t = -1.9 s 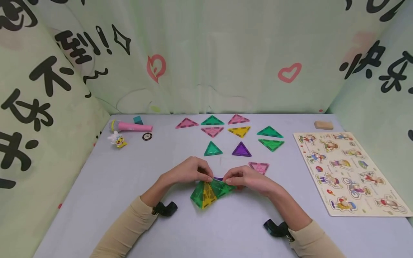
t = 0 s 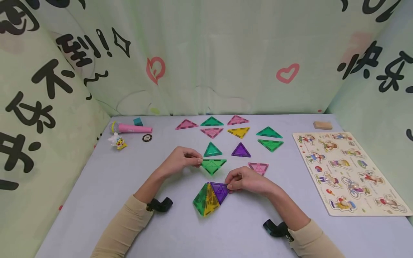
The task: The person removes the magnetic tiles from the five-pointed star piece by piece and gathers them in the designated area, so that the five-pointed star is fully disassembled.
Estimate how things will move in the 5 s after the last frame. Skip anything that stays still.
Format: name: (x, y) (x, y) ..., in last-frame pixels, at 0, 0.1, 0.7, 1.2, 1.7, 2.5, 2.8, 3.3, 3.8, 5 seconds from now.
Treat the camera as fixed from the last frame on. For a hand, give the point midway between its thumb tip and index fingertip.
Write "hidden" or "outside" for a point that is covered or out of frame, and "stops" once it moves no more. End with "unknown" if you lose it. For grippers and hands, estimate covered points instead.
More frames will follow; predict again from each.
green triangular magnetic tile: (212, 166) (210, 162) (195, 149) (188, 140) (188, 135) stops
left hand: (208, 160) (206, 157) (192, 146) (187, 138) (186, 134) (187, 134) (187, 133) (190, 143) (209, 167) (219, 180)

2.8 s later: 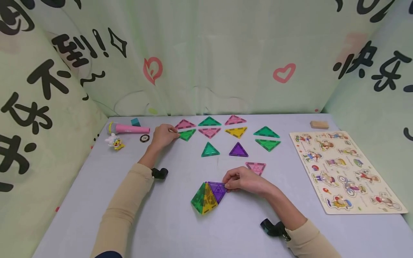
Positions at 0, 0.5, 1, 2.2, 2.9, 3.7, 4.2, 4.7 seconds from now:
purple triangular magnetic tile: (217, 190) (217, 190) (217, 189) (219, 184) (221, 181) (220, 179) (219, 175) (201, 155)
green triangular magnetic tile: (198, 199) (199, 199) (200, 201) (203, 201) (204, 199) (204, 198) (205, 198) (206, 202)
left hand: (185, 134) (187, 143) (206, 167) (217, 179) (218, 177) (218, 175) (216, 171) (199, 155)
right hand: (229, 184) (229, 184) (228, 181) (226, 183) (225, 192) stops

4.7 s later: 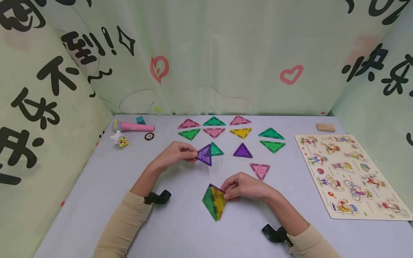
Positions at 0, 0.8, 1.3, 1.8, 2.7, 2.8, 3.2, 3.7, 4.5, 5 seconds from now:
purple triangular magnetic tile: (205, 155) (178, 148) (184, 153) stops
yellow triangular magnetic tile: (219, 201) (219, 201) (219, 201) (219, 198) (220, 196) (220, 195) (220, 195) (220, 194) (222, 191) (221, 187)
left hand: (203, 154) (179, 147) (184, 152) (186, 151) (219, 182) (219, 182) (219, 181) (218, 181) (217, 183) (216, 180)
right hand: (228, 193) (228, 193) (228, 193) (228, 192) (228, 189) (228, 189) (228, 188) (228, 187) (229, 182) (229, 189)

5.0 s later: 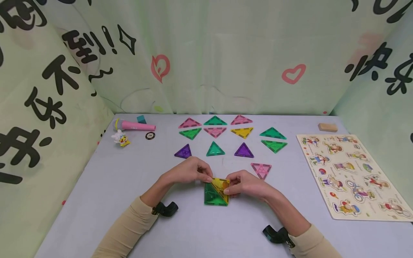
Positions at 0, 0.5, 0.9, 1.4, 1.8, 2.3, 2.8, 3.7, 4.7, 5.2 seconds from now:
yellow triangular magnetic tile: (222, 187) (222, 180) (220, 179) (220, 179) (208, 166) (180, 142) (167, 142) stops
left hand: (217, 179) (216, 174) (214, 174) (214, 175) (203, 162) (176, 144) (165, 144) (162, 145) (206, 173) (214, 186)

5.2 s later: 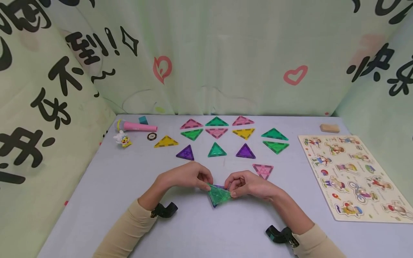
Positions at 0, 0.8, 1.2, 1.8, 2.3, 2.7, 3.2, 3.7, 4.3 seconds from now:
green triangular magnetic tile: (217, 196) (219, 195) (218, 194) (206, 174) (179, 152) (166, 151) (163, 152) stops
purple triangular magnetic tile: (217, 194) (217, 202) (217, 202) (221, 202) (221, 202) (220, 202) (220, 202) (220, 202) (219, 191)
left hand: (216, 187) (215, 187) (216, 184) (203, 167) (177, 149) (164, 148) (162, 150) stops

